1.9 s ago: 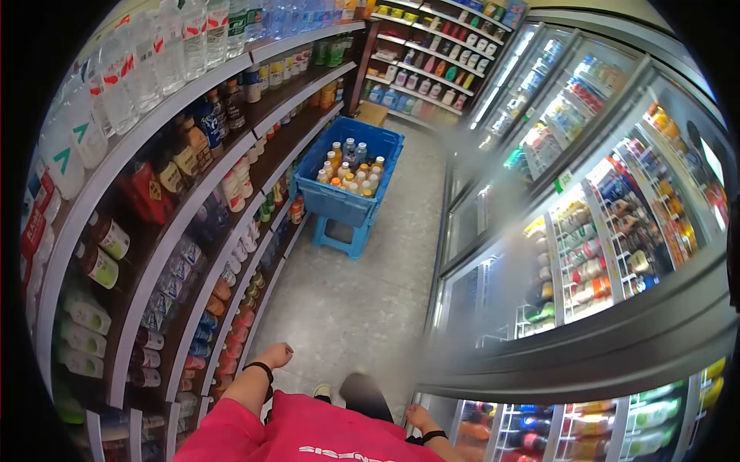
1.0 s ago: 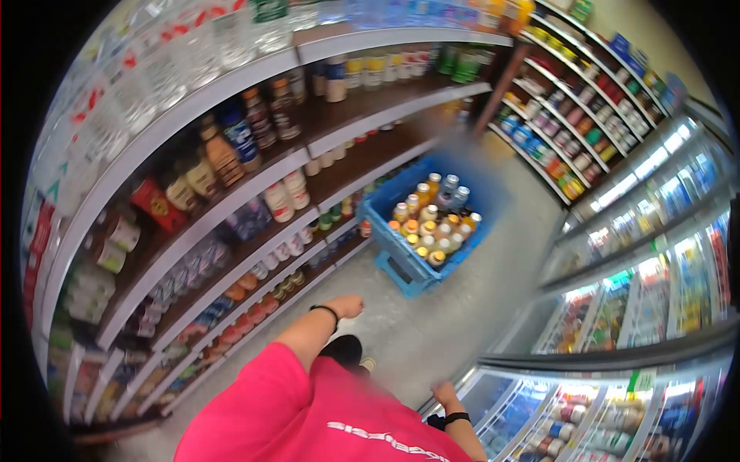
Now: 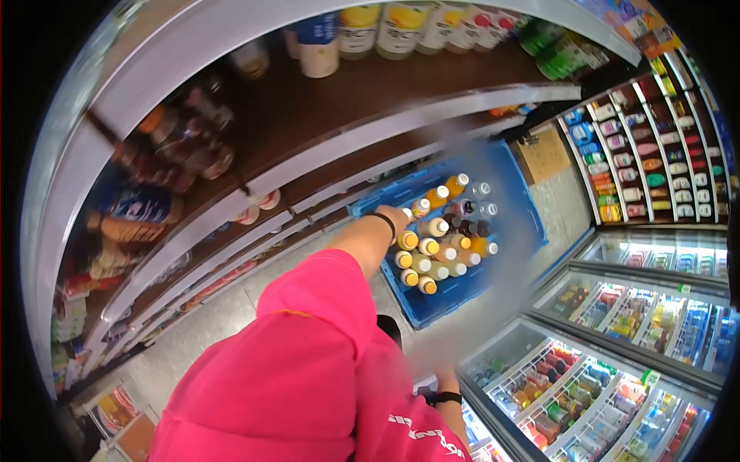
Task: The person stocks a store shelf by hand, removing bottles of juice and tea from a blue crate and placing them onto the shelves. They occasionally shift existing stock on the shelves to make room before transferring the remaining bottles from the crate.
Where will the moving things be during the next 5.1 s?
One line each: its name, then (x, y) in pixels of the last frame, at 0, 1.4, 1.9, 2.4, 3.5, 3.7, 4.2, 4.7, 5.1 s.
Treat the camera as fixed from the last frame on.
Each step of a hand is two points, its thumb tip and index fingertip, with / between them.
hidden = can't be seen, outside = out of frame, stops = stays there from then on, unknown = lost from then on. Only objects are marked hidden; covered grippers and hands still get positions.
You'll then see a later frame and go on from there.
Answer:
red and white drink bottle: (406, 215) (420, 213) (440, 211) (457, 184) (405, 126) (407, 121) (433, 121) stops
red and white drink bottle: (421, 208) (421, 208) (421, 208) (421, 208) (421, 208) (421, 208) (421, 208) (418, 209) (433, 198)
left hand: (395, 231)/(396, 228) (409, 220)/(405, 209) (423, 210)/(414, 202) (422, 165)/(417, 157) (389, 134)/(363, 113) (387, 128)/(371, 117) (408, 150)/(395, 136) (425, 212)/(428, 201) (446, 188)/(442, 179)
right hand: (431, 347)/(433, 341) (482, 277)/(487, 287) (476, 280)/(478, 288) (485, 277)/(489, 283) (485, 276)/(489, 283) (488, 275)/(492, 282) (480, 279)/(482, 288) (484, 278)/(486, 285) (476, 281)/(478, 288)

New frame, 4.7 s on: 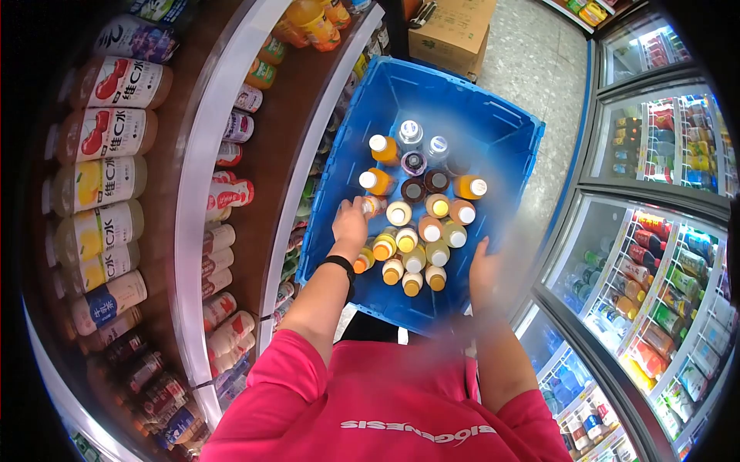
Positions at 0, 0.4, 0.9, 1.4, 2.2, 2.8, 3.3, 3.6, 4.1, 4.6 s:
red and white drink bottle: (370, 206) (343, 220) (259, 177) (250, 171) (247, 166) (243, 165) stops
left hand: (368, 215)/(362, 201) (328, 218)/(319, 209) (229, 180)/(220, 170) (220, 164)/(213, 161) (280, 178)/(264, 165) (273, 176)/(260, 165) (275, 176)/(259, 165) (289, 179)/(274, 163) (377, 248)/(373, 234) (382, 253)/(375, 238)

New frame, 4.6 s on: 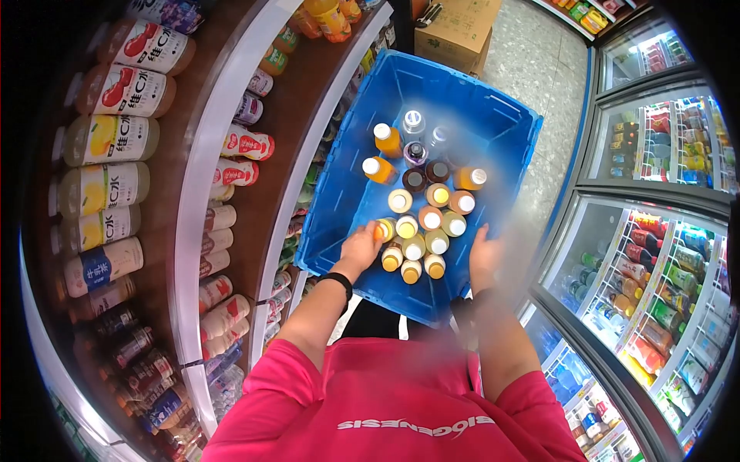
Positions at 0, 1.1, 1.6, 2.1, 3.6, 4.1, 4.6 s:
yellow bottle with orange cap: (383, 231) (231, 227) (230, 209) (229, 200) stops
yellow bottle with orange cap: (363, 245) (363, 245) (363, 245) (363, 245) (296, 231) (240, 219) (240, 207)
left hand: (382, 238)/(376, 224) (207, 247)/(198, 241) (224, 218)/(217, 216) (246, 211)/(239, 205) (276, 258)/(267, 250) (220, 232)/(202, 226) (235, 205)/(198, 205)

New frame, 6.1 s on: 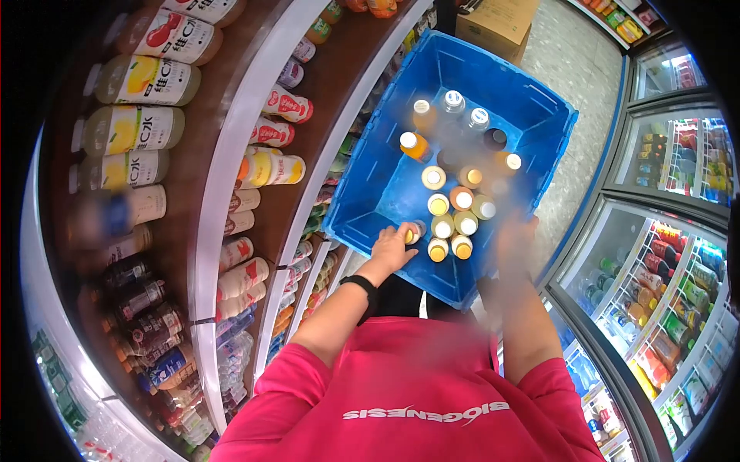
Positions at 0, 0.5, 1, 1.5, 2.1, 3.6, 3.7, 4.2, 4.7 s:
white and brown tea bottle: (410, 232) (274, 233) (252, 205) (257, 193) stops
white and brown tea bottle: (438, 248) (438, 248) (438, 248) (438, 248) (438, 250) (252, 219) (254, 217) stops
left hand: (413, 253)/(410, 231) (255, 252)/(239, 244) (221, 213)/(214, 209) (227, 194)/(220, 192) (432, 267)/(439, 245) (220, 226)/(212, 222) (221, 222)/(214, 218) (261, 215)/(241, 218) (265, 210)/(242, 225)

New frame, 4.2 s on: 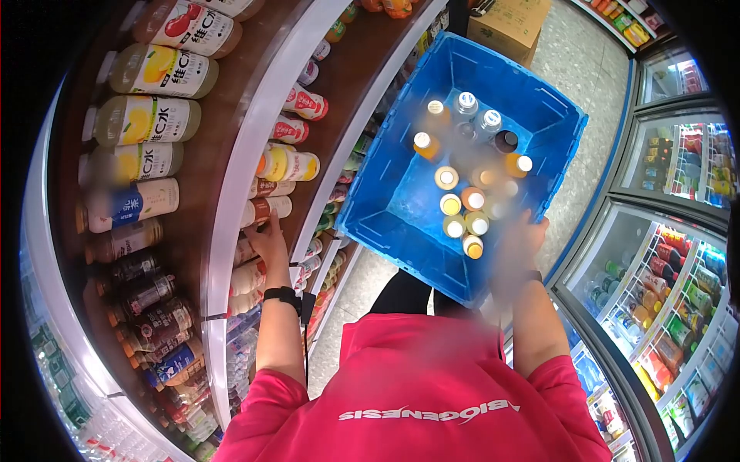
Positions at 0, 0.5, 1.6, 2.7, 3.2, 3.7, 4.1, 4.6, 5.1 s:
white and brown tea bottle: (473, 246) (473, 246) (455, 250) (264, 240) (260, 237) stops
left hand: (274, 211)/(253, 214) (278, 206)/(253, 221) (452, 265)/(449, 247) (239, 240)/(227, 241) (254, 241)/(229, 243) (252, 240)/(247, 246) (259, 234)/(231, 236) (253, 231)/(236, 233) (271, 235)/(246, 239)

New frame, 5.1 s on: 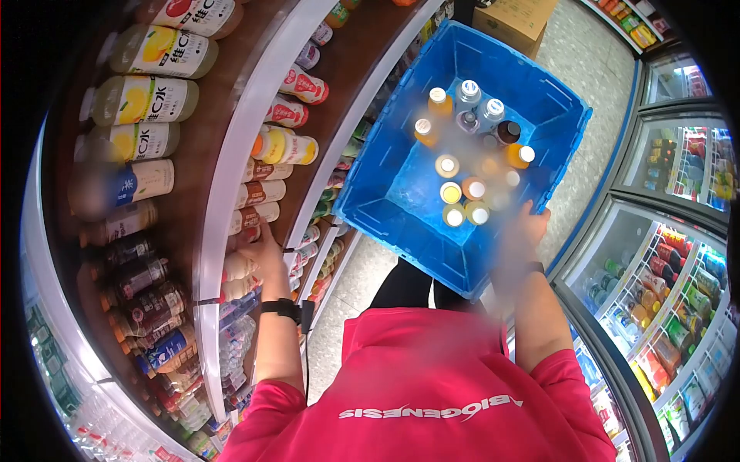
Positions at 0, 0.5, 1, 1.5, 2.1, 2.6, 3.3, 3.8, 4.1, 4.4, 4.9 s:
lemon vitamin C water bottle: (454, 215) (454, 215) (455, 216) (439, 219) (136, 107) (172, 73) (186, 60) (177, 54) (172, 59) stops
left hand: (267, 219)/(242, 224) (444, 240)/(448, 213) (459, 234)/(458, 210) (445, 232)/(442, 215) (116, 183)/(84, 179) (116, 74)/(103, 90) (199, 75)/(190, 91) (203, 69)/(184, 90) (333, 98)/(318, 103) (475, 230)/(483, 205) (471, 232)/(470, 211)

